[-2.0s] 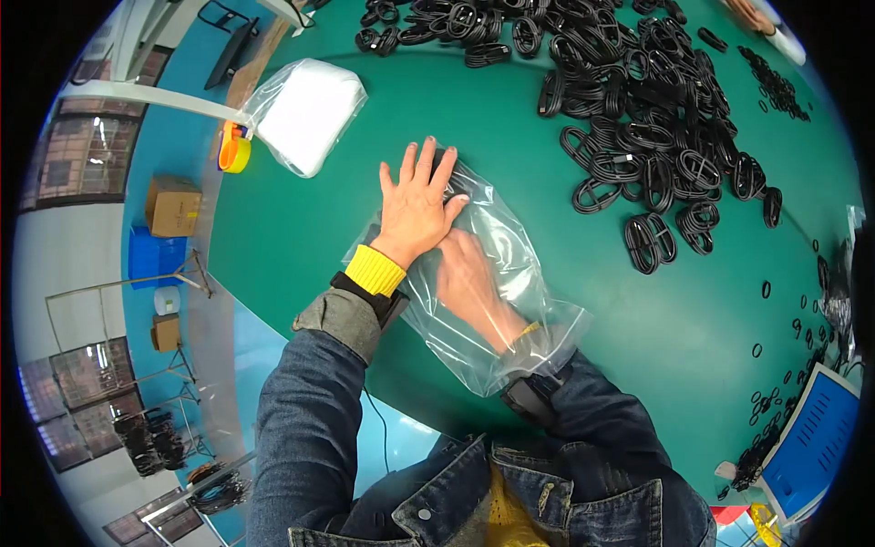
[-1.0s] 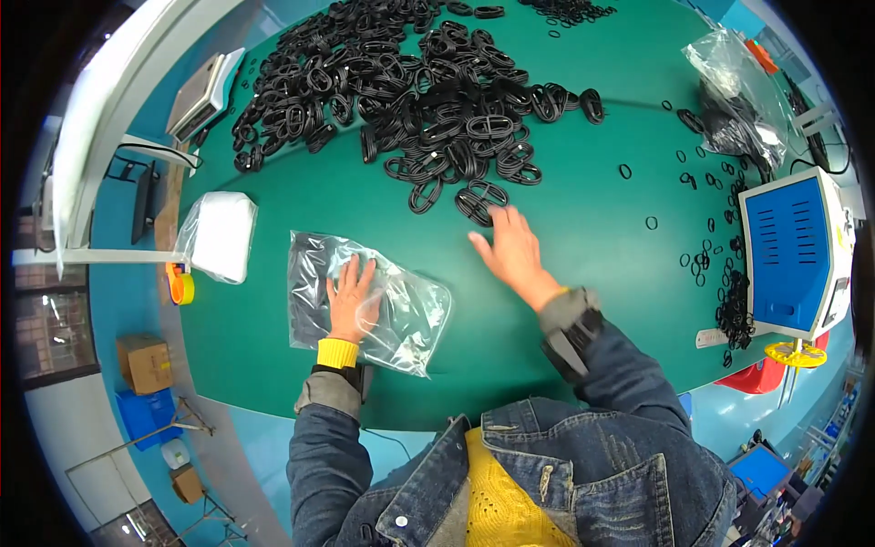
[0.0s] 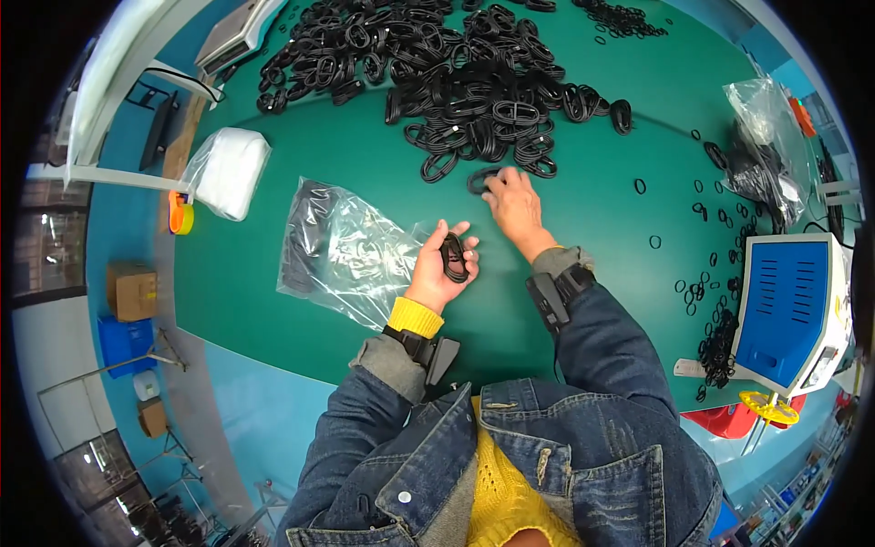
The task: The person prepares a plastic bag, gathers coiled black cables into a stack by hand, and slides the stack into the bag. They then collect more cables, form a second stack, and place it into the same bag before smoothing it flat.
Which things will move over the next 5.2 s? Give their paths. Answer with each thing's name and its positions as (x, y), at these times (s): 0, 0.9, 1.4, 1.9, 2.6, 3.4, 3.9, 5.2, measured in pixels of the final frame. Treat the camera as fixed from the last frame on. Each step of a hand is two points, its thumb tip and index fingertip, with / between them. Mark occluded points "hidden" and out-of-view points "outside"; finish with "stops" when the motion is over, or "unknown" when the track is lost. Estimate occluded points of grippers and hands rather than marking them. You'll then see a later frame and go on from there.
stack of coiled black cables: (454, 257) (471, 234) (475, 246) (476, 248) (469, 256) (512, 257) (505, 258) (518, 263)
left hand: (438, 222)/(460, 230) (447, 215)/(469, 213) (456, 235)/(474, 213) (451, 244)/(472, 225) (446, 253)/(469, 225) (490, 241)/(489, 229) (480, 247)/(483, 221) (513, 260)/(511, 221)
right hand: (490, 196)/(492, 185) (494, 250)/(491, 232) (520, 174)/(523, 161) (512, 259)/(499, 251) (537, 148)/(544, 133) (496, 296)/(543, 232) (494, 293)/(529, 231) (513, 289)/(559, 258)

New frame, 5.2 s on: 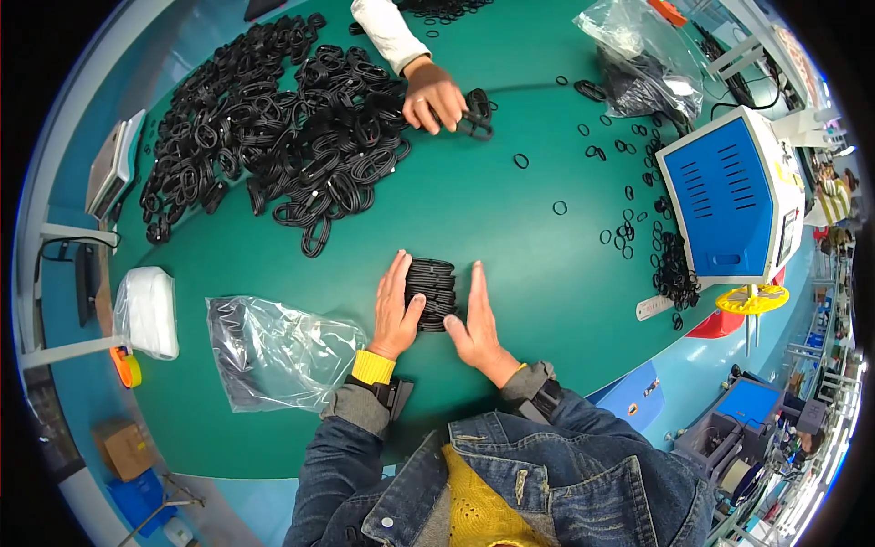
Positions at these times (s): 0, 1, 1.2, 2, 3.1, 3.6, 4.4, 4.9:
clear plastic bag: (282, 353) (282, 353) (282, 353) (282, 353) (282, 353) (282, 353) (282, 353) (297, 334)
stack of coiled black cables: (431, 294) (425, 285) (425, 290) (423, 285) (428, 296) (440, 310) (436, 299) (543, 134)
left hand: (425, 293)/(408, 255) (422, 280)/(416, 252) (416, 280)/(412, 254) (423, 265)/(413, 240) (418, 284)/(406, 257) (397, 286)/(383, 259) (414, 271)/(403, 241) (337, 380)/(292, 383)
right hand: (438, 320)/(471, 269) (419, 294)/(429, 259) (415, 291)/(424, 258) (420, 279)/(423, 250) (420, 325)/(421, 265) (424, 321)/(419, 271) (436, 322)/(429, 264) (518, 148)/(510, 130)

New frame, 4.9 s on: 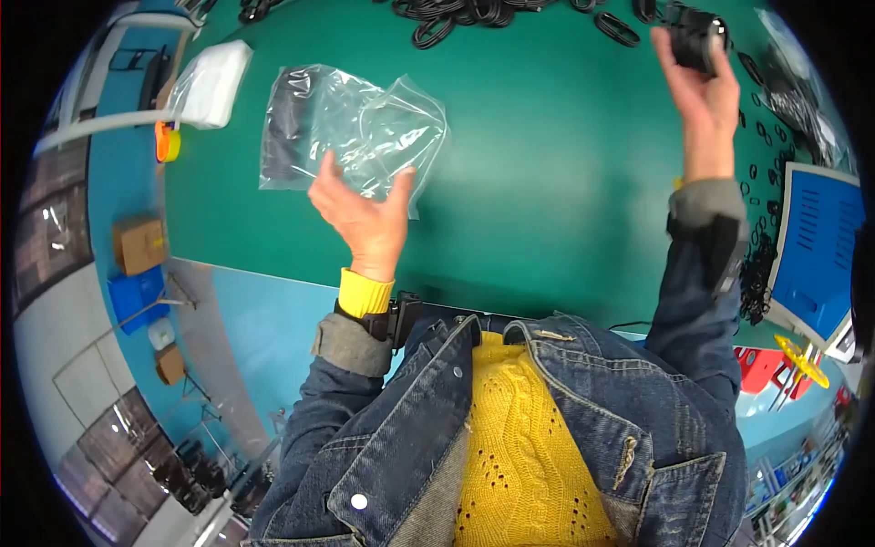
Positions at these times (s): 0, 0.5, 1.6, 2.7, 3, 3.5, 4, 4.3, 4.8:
clear plastic bag: (355, 134) (341, 142) (367, 147) (370, 144) (372, 145) (370, 145) (351, 143) (338, 148) (338, 148)
stack of coiled black cables: (696, 38) (400, 173) (304, 109) (317, 97) stops
stack of coiled black cables: hidden hidden hidden hidden hidden hidden (607, 20) (568, 34) (499, 90)
left hand: (381, 169)/(329, 153) (366, 177)/(350, 161) (394, 205)/(388, 181) (417, 221)/(399, 232) (418, 217)/(402, 229) (411, 223)/(399, 231) (424, 224)/(405, 235) (516, 126)/(522, 124) (477, 63)/(496, 68)
right hand: (666, 39)/(661, 25) (417, 202)/(405, 147) (323, 134)/(326, 76) (333, 139)/(343, 132) (340, 130)/(343, 109) (337, 130)/(348, 124) (526, 92)/(533, 76) (564, 60)/(585, 35) (557, 12)/outside

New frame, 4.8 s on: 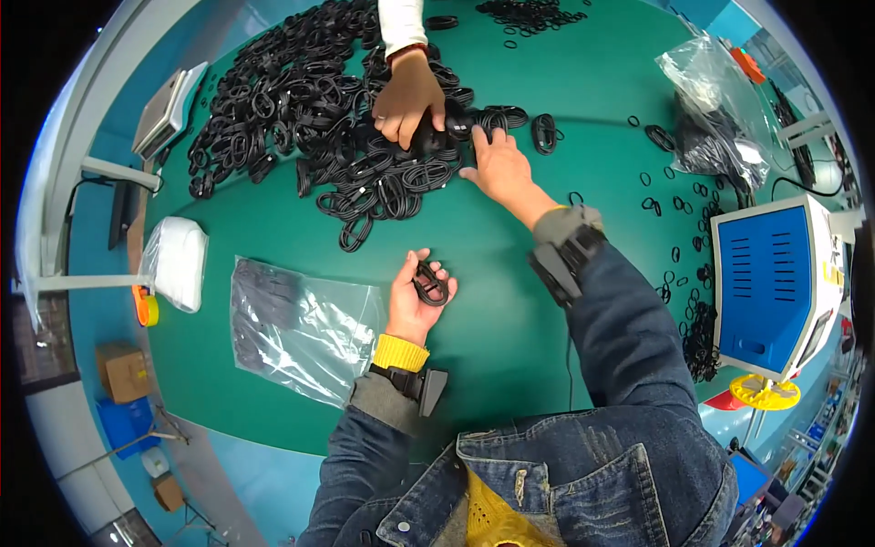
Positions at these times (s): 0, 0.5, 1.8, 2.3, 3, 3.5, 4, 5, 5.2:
stack of coiled black cables: (429, 283) (416, 269) (407, 301) (444, 312) (463, 305) (450, 317) (446, 318) (429, 325) (440, 329)
left hand: (409, 251)/(426, 250) (392, 250)/(407, 240) (383, 297)/(402, 271) (422, 290)/(438, 276) (427, 295)/(432, 285) (420, 300)/(413, 283) (438, 300)/(441, 273) (422, 318)/(417, 297) (429, 315)/(425, 293)
right hand: (473, 169)/(476, 137) (435, 248)/(426, 208) (416, 230)/(427, 182) (442, 329)/(460, 267) (462, 317)/(484, 266) (448, 348)/(454, 280) (450, 345)/(448, 280) (444, 350)/(427, 303) (447, 347)/(430, 302)

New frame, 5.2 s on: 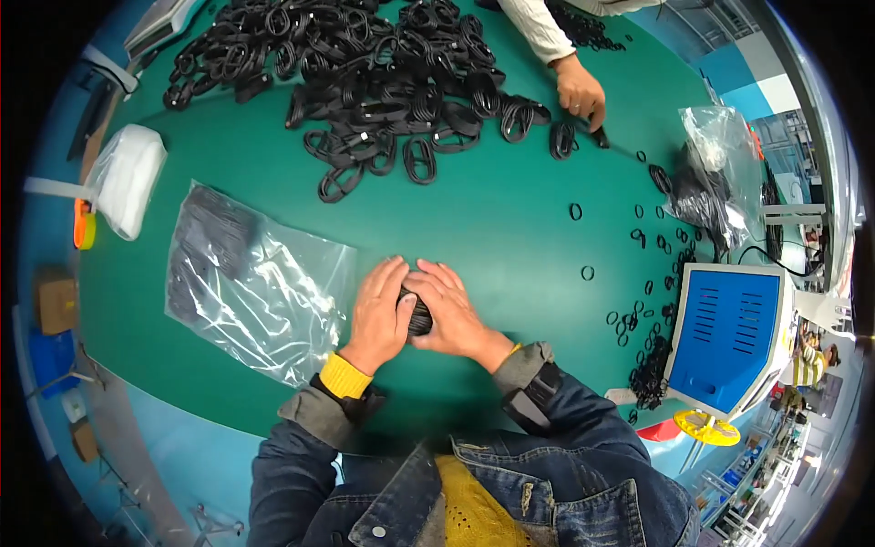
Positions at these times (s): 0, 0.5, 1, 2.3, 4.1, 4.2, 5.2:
stack of coiled black cables: (416, 310) (420, 304) (414, 301) (404, 299) (224, 314) stops
left hand: (402, 293)/(402, 268) (400, 283)/(407, 264) (395, 289)/(388, 251) (394, 278)/(393, 247) (334, 370)/(327, 371) stops
right hand: (410, 332)/(405, 279) (417, 189)/(423, 164) (439, 285)/(428, 266) (402, 320)/(414, 262) (240, 341)/(229, 277) (240, 340)/(230, 276) (246, 336)/(239, 307)

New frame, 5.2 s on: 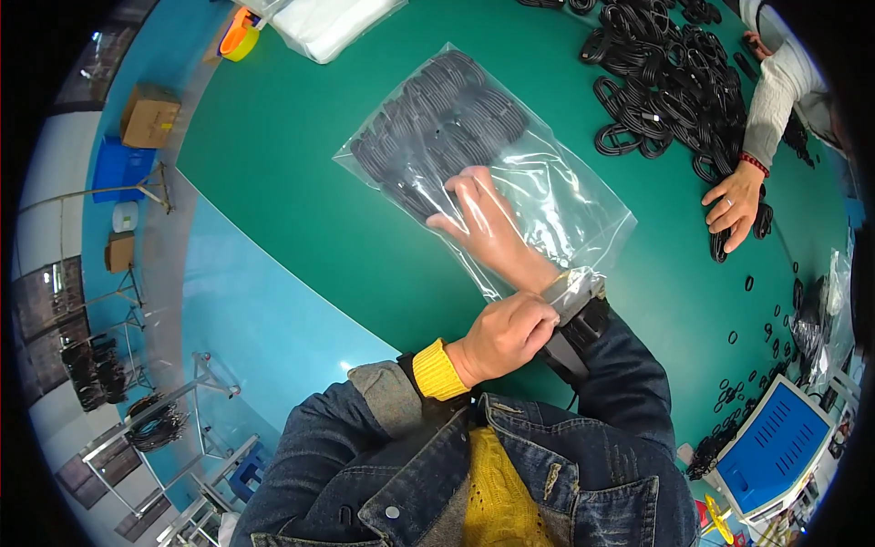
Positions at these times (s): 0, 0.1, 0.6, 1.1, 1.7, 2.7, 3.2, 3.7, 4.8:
stack of coiled black cables: (427, 189) (428, 190) (429, 191) (422, 184) (433, 178) (425, 163) stops
stack of coiled black cables: hidden hidden hidden hidden (631, 145) (615, 141) (627, 149) (576, 186) (595, 195)
left hand: (548, 319)/(548, 316) (549, 318)/(548, 316) (550, 313)/(549, 313) (546, 314)/(545, 314) (530, 304)/(526, 307) (631, 224)/(633, 241) (576, 134)/(574, 137) (571, 139)/(589, 148) (563, 145)/(589, 152)
right hand: (437, 223)/(451, 190) (445, 218)/(457, 188) (464, 213)/(459, 197) (459, 231)/(441, 210) (455, 227)/(454, 222) (601, 178)/(604, 165) (614, 179)/(623, 165) (613, 136)/(619, 124) (625, 203)/(631, 182)

